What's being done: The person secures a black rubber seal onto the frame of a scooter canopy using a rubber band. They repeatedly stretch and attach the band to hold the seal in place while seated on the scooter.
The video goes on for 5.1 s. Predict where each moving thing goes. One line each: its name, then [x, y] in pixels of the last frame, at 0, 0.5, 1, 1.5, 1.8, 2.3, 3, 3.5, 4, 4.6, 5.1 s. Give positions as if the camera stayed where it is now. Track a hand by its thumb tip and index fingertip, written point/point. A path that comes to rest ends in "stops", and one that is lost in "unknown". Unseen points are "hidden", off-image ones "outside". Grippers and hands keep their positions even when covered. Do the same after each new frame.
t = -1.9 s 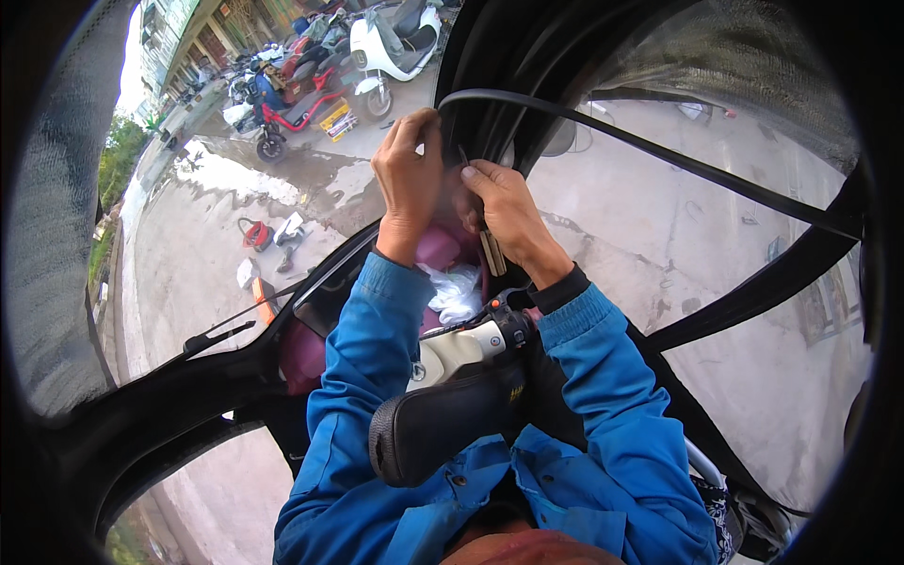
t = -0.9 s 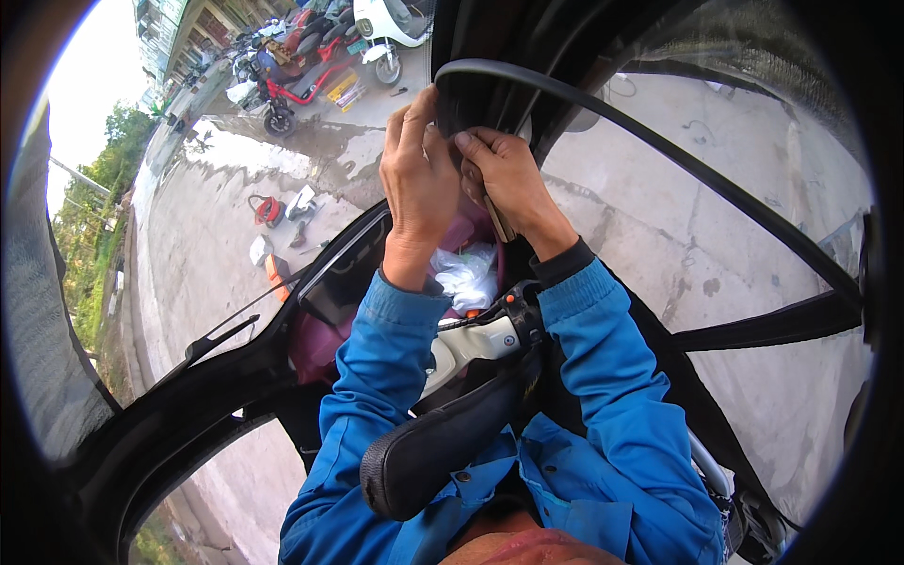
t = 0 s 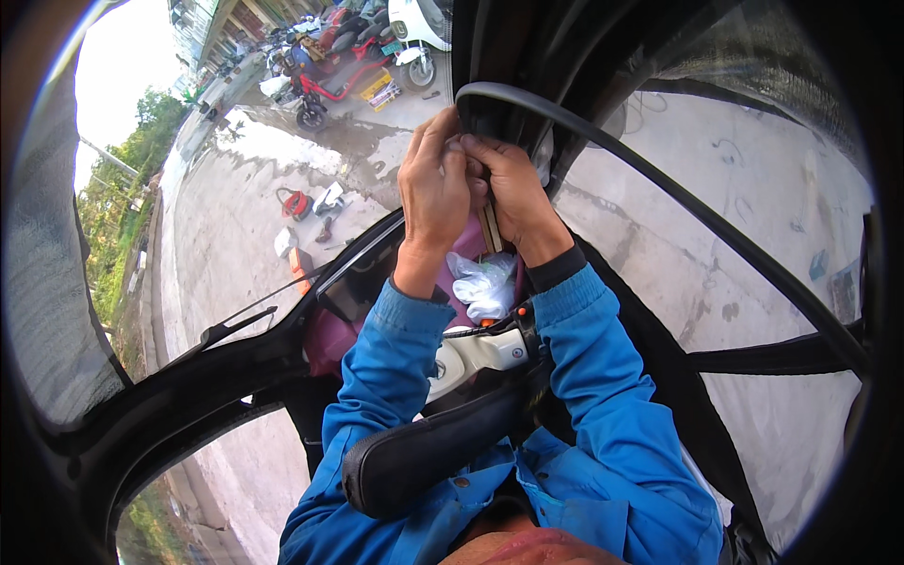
black rubber seal strip: [653, 172] [641, 187] [645, 174] [638, 164] [627, 177] [646, 184] [635, 167] [634, 173] [640, 175] [636, 188] [639, 180]
small metal folding tool: [487, 222] [465, 238] [462, 238] [473, 232] [469, 233] [463, 234] [468, 225] [463, 229] [458, 233] [451, 244] [470, 228]
left hand: [451, 148]/[452, 112] [467, 154]/[456, 110] [464, 159]/[454, 107] [464, 168]/[455, 113] stops
right hand: [467, 139]/[454, 149] [471, 148]/[452, 146] [467, 137]/[449, 140] [468, 142]/[449, 146] [463, 142]/[455, 154] [468, 146]/[449, 147] [469, 133]/[457, 144] [463, 130]/[453, 145] [462, 140]/[446, 145] [464, 132]/[445, 133] [466, 147]/[452, 158]

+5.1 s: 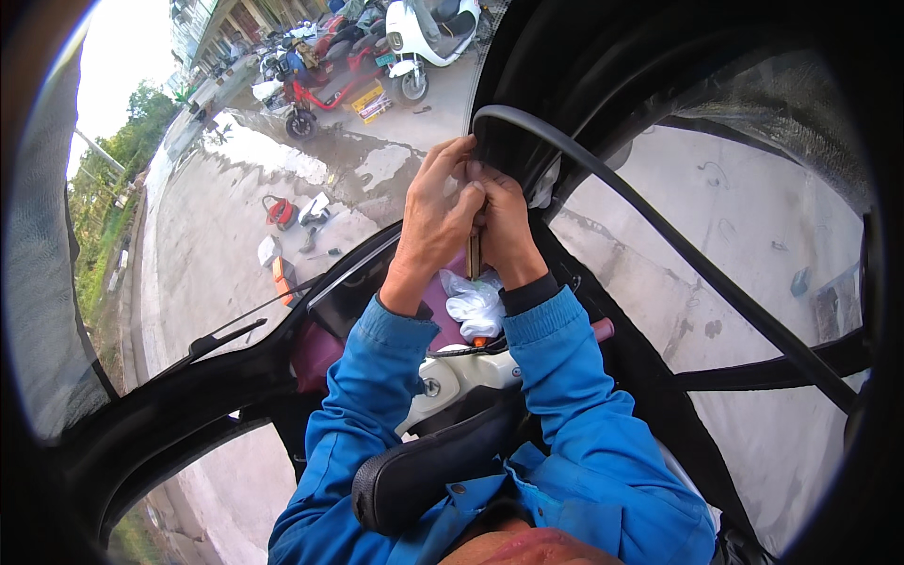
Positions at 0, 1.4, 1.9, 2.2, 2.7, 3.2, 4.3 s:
black rubber seal strip: [647, 210] [623, 161] stops
small metal folding tool: [473, 249] [626, 467] [620, 408] [611, 388] hidden hidden hidden
clear zippered canopy curtain with black trim: [763, 373] [723, 359] [714, 337] [715, 328] [728, 336] [729, 338] [713, 342]
left hand: [473, 188]/[471, 139] [465, 159]/[461, 122] [412, 197]/[412, 160] [207, 307]/[235, 243] [240, 510]/[237, 475] [247, 520]/[256, 492] outside/[323, 559]
right hand: [473, 168]/[458, 177] [649, 407]/[634, 411] [643, 368]/[638, 364] [631, 370]/[631, 369] [619, 366]/[621, 368] [621, 367]/[621, 367] [618, 377]/[616, 376]

